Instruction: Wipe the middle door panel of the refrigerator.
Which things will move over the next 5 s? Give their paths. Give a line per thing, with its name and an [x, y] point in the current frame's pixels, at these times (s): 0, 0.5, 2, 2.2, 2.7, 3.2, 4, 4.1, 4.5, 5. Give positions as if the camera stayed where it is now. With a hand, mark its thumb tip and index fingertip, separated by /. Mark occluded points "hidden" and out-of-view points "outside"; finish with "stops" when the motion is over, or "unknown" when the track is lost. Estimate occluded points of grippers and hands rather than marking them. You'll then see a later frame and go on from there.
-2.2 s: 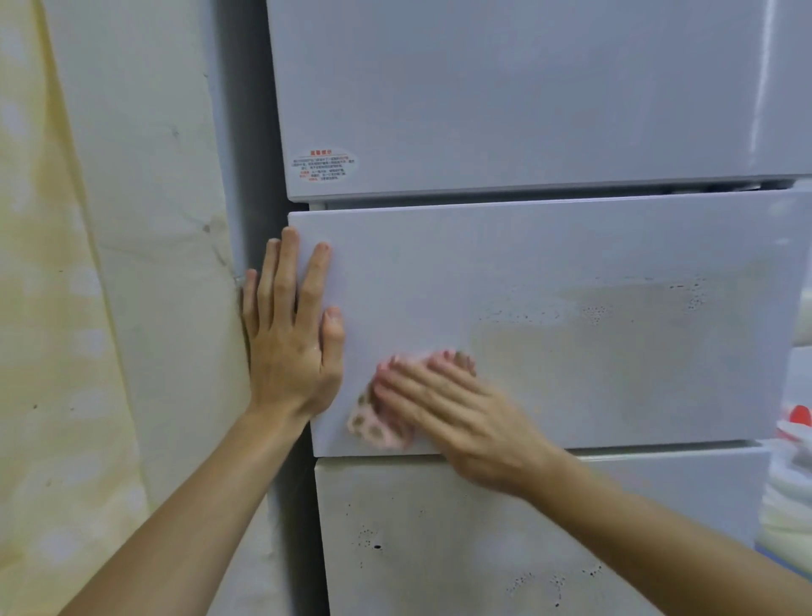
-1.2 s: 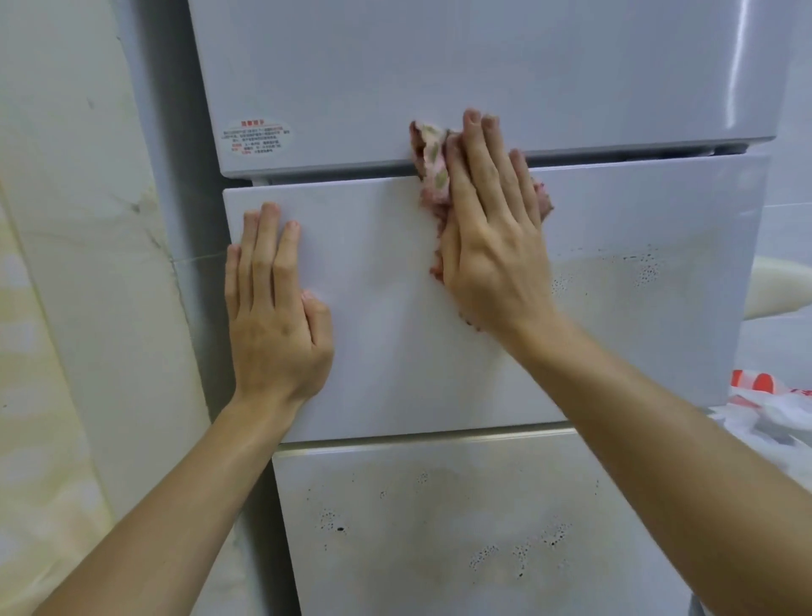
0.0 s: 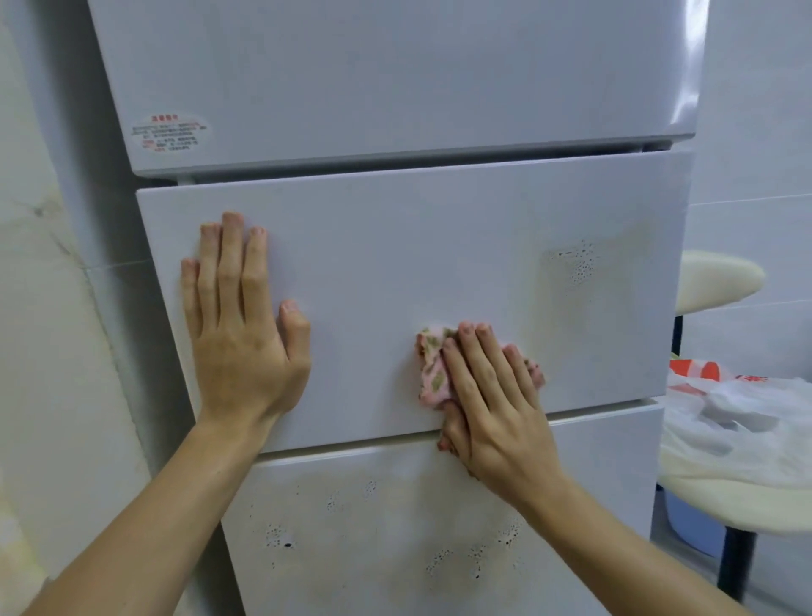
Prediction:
pink patterned cleaning cloth: [467, 381] [515, 253] [600, 244] [592, 372] [646, 212] [656, 223] [654, 265] [610, 332] [604, 336] [538, 377]
left hand: [279, 298]/[242, 229] [346, 292]/[329, 225] [378, 292]/[366, 231] [379, 291]/[368, 229] [379, 291]/[368, 229] [376, 293]/[366, 230] [377, 291]/[366, 230] [377, 291]/[366, 228] [374, 295]/[366, 228] [347, 299]/[347, 233]
right hand: [454, 389]/[455, 336] [509, 251]/[533, 196] [594, 241]/[621, 189] [582, 366]/[600, 316] [654, 203]/[701, 153] [668, 185]/[710, 137] [643, 231]/[695, 186] [589, 314]/[627, 262] [568, 339]/[582, 275] [483, 396]/[502, 333]

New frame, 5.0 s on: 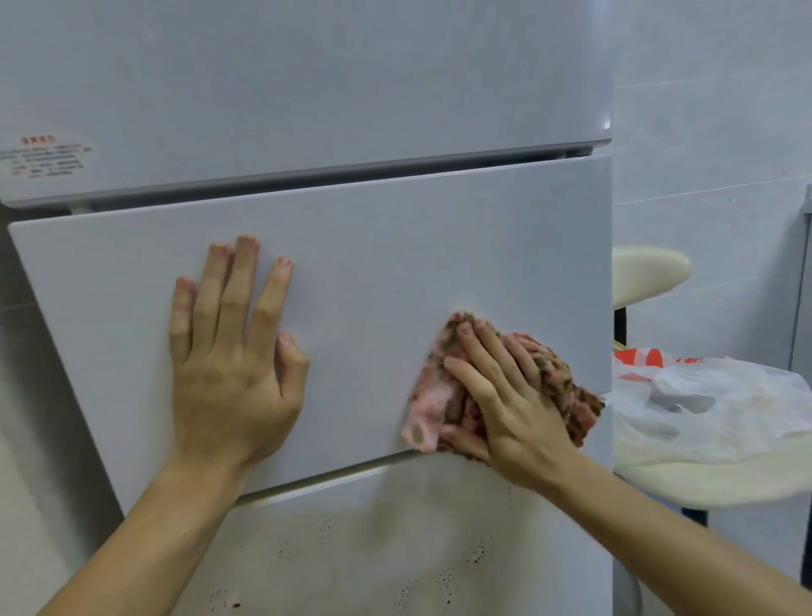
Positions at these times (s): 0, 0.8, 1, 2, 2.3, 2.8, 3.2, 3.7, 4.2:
pink patterned cleaning cloth: [488, 387] [456, 350] [457, 371] [404, 282] [338, 288] [342, 323] [229, 333] [363, 210] [169, 479]
left hand: [279, 326]/[271, 255] [276, 327]/[268, 254] [275, 329]/[267, 256] [189, 344]/[186, 270] [164, 352]/[153, 278] [160, 352]/[148, 279] [173, 352]/[151, 283] [74, 377]/[57, 299] [81, 380]/outside
right hand: [436, 413]/[450, 346] [400, 370]/[459, 287] [446, 400]/[437, 330] [409, 300]/[403, 241] [349, 310]/[346, 253] [356, 331]/[342, 281] [233, 354]/[231, 292] [374, 237]/[373, 173] [206, 481]/[153, 458]

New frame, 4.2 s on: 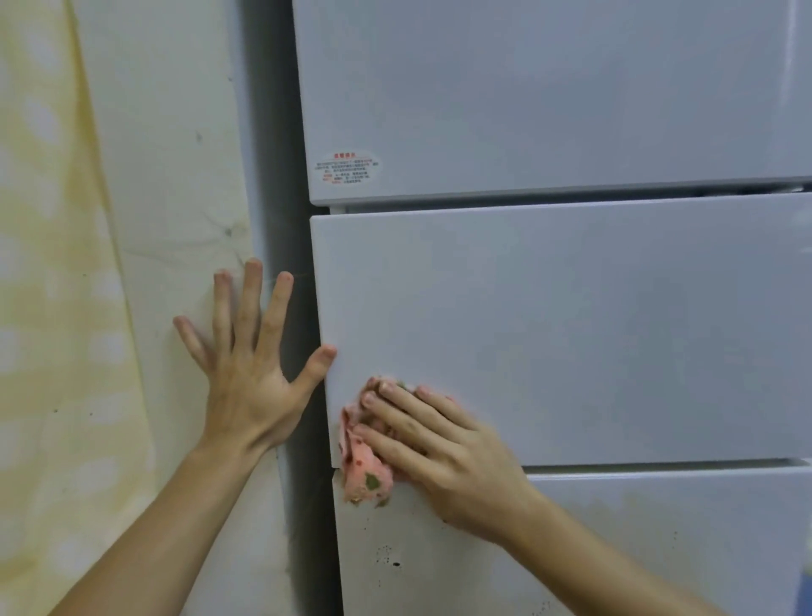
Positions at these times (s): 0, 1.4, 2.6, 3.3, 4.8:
pink patterned cleaning cloth: [374, 438] [384, 444] [743, 322] [362, 467] [463, 496]
left hand: [326, 343]/[282, 271] [332, 347]/[308, 284] [328, 346]/[303, 285] [327, 352]/[305, 285] [446, 345]/[435, 383]
right hand: [400, 448]/[365, 417] [403, 449]/[376, 410] [729, 329]/[729, 301] [378, 477]/[342, 453] [479, 408]/[504, 421]

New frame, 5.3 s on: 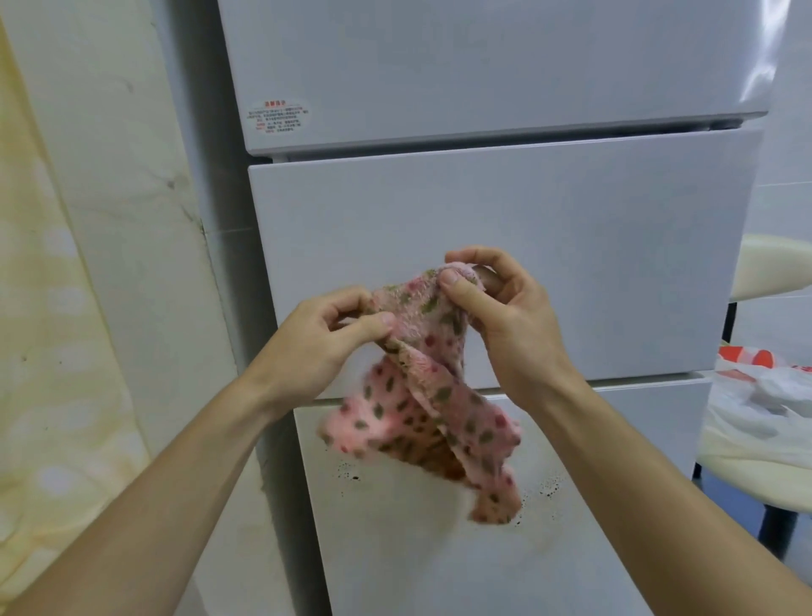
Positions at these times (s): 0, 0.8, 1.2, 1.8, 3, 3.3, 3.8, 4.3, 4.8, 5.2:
pink patterned cleaning cloth: [425, 387] [401, 384] [455, 351] [463, 319] [424, 337] [422, 350] [428, 364] [396, 394] [405, 372] [507, 259]
left hand: [393, 318]/[383, 340] [369, 277]/[354, 307] [380, 338]/[401, 398] [368, 318]/[383, 339] [312, 307]/[312, 282] [321, 307]/[315, 296] [323, 299]/[304, 324] [392, 307]/[429, 332] [369, 330]/[373, 311] [271, 267]/[278, 256]
right hand: [442, 281]/[446, 264] [437, 305]/[424, 320] [471, 254]/[452, 252] [500, 247]/[483, 251] [523, 258]/[531, 210] [515, 289]/[520, 271] [521, 282]/[538, 305] [415, 303]/[381, 327] [403, 346]/[427, 356] [451, 235]/[481, 244]

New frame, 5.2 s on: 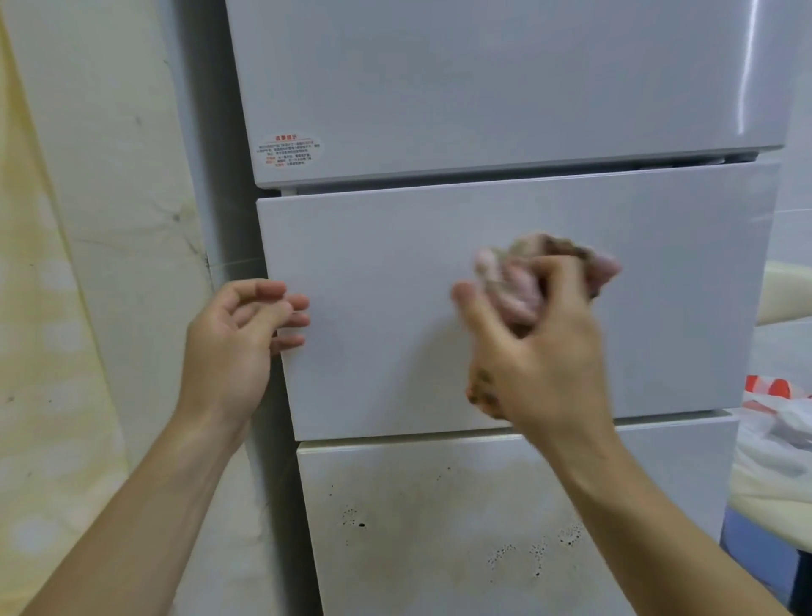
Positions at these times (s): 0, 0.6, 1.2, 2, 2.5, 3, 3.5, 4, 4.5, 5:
pink patterned cleaning cloth: [530, 298] [416, 295] [370, 383] [343, 270] [400, 411] [442, 372] [534, 247] [611, 274] [625, 391] [694, 338]
left hand: [277, 302]/[284, 290] [252, 317]/[224, 275] [231, 326]/[190, 272] [226, 331]/[190, 275] [241, 335]/[206, 277] [298, 336]/[277, 281] [313, 339]/[297, 282] [326, 340]/[312, 283] stops
right hand: [471, 273]/[500, 281] [363, 299]/[371, 238] [321, 410]/[307, 350] [284, 273]/[299, 208] [370, 432]/[339, 381] [396, 381]/[394, 326] [483, 236]/[514, 175] [563, 272]/[588, 207] [575, 404]/[574, 351] [687, 312]/[752, 281]

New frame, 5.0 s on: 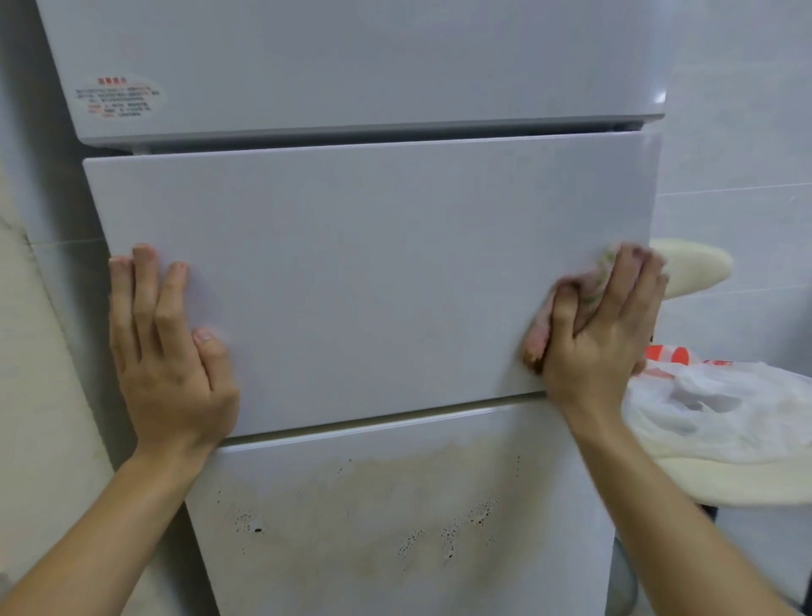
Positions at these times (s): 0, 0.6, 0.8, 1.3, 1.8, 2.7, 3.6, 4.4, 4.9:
pink patterned cleaning cloth: [586, 311] [610, 218] [598, 345] [459, 327] [225, 386] [208, 381] [162, 254] [430, 318] [272, 397]
left hand: [193, 328]/[171, 266] [191, 327]/[171, 267] [191, 327]/[169, 266] [192, 330]/[163, 267] [99, 341]/[56, 275] [92, 355]/[10, 293] [95, 357]/[24, 291] [101, 356]/[21, 291] [101, 354]/[33, 288]
right hand: [578, 285]/[636, 252] [610, 194]/[669, 160] [591, 330]/[651, 304] [428, 308]/[483, 262] [183, 391]/[171, 328] [149, 394]/[125, 334] [103, 256]/[86, 175] [411, 300]/[468, 267] [270, 413]/[224, 362]

